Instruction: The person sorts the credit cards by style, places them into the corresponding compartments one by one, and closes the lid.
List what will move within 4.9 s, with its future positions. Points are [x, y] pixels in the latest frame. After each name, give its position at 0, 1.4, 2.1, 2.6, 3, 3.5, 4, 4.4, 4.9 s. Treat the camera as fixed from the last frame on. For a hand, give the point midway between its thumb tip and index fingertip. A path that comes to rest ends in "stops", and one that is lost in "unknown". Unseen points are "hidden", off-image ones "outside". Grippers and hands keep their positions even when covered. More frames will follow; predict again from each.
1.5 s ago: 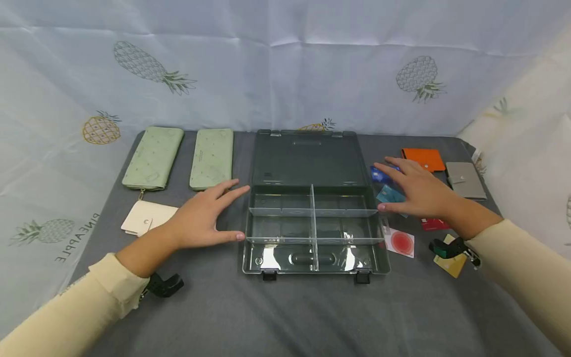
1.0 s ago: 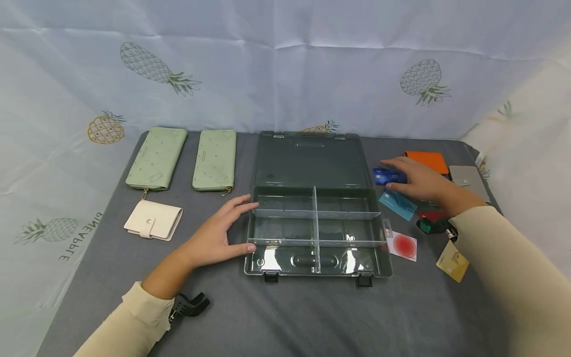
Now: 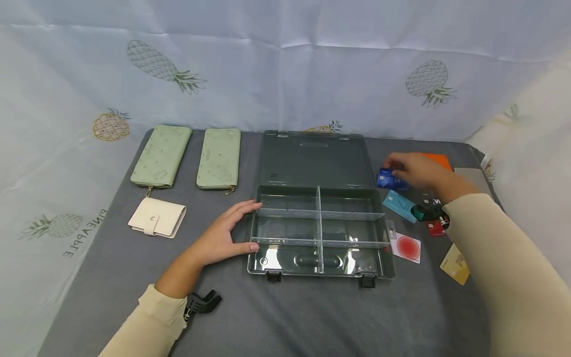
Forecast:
dark blue VIP card: [392, 179] [303, 185] [286, 204] stops
right hand: [391, 171] [297, 174] [280, 197] [297, 192] [344, 187] [393, 196] [407, 207] [409, 204] [416, 191]

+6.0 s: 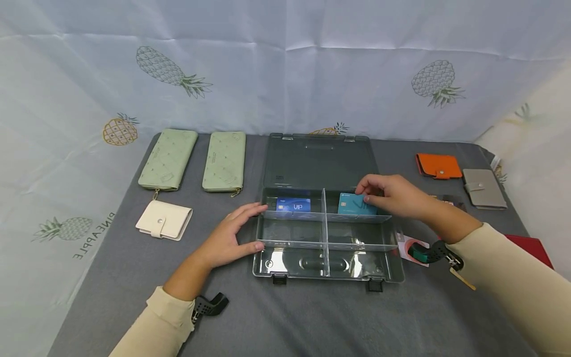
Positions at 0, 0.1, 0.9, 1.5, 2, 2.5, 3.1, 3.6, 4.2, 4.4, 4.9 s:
white card with red circle: [412, 249] [412, 249] [412, 249] [412, 249] [414, 249] [417, 247] [437, 241] [402, 224] [343, 218] [324, 220] [295, 225]
right hand: [363, 198] [361, 201] [361, 206] [403, 221] [415, 252] [420, 247] [446, 234] [411, 218] [348, 212] [328, 214] [298, 221]

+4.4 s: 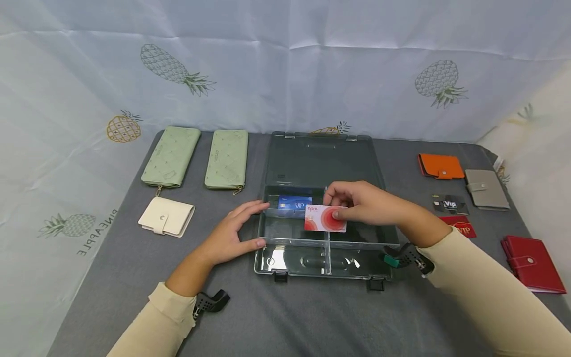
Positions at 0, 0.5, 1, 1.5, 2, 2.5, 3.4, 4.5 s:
white card with red circle: [326, 218] [297, 223] [294, 231] stops
gold card: [475, 271] [475, 271] [475, 271] [475, 271] [475, 271] [475, 271] [474, 271] [446, 237]
right hand: [330, 212] [300, 219] [295, 229] [303, 229] [351, 234] [432, 246] [470, 266] [457, 224]

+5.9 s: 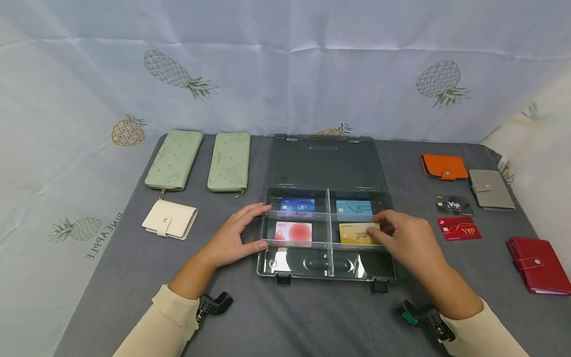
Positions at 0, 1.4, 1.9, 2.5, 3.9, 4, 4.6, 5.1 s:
red VIP card: [459, 228] [458, 228] [459, 227] [463, 230] [389, 227] [376, 228] [317, 247] [301, 262]
right hand: [373, 229] [470, 222] [469, 229] [483, 225] [400, 218] [387, 221] [330, 242] [309, 262]

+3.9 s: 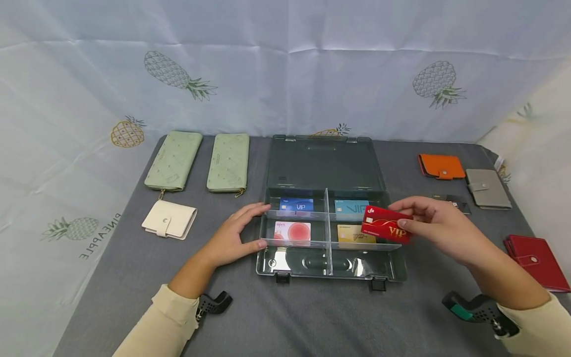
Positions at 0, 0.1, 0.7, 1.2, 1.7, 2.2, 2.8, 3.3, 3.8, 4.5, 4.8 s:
red VIP card: [387, 225] [375, 226] [316, 245] [300, 261] [294, 261] stops
black VIP card: [454, 203] [454, 203] [454, 203] [454, 203] [454, 203] [454, 203] [454, 203] [450, 203] [450, 211] [435, 219] [403, 233]
right hand: [398, 216] [385, 219] [329, 240] [309, 260] [306, 260] [373, 225] [447, 199] [443, 203] [446, 208] [435, 209] [405, 225]

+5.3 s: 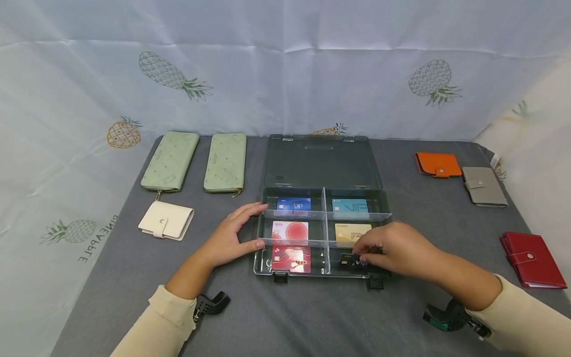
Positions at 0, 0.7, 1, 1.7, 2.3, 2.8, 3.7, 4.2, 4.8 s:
gray plastic compartment box with hinged lid: [325, 216] [325, 216] [325, 216] [324, 214] [328, 211] [330, 224] [330, 205] stops
left hand: [265, 226] [263, 221] [260, 190] [272, 172] [255, 167] [257, 209] [279, 236] [281, 241] [283, 237]
right hand: [360, 260] [375, 229] [385, 188] [378, 176] [411, 172] [408, 218] [348, 221] [290, 235] [289, 227]

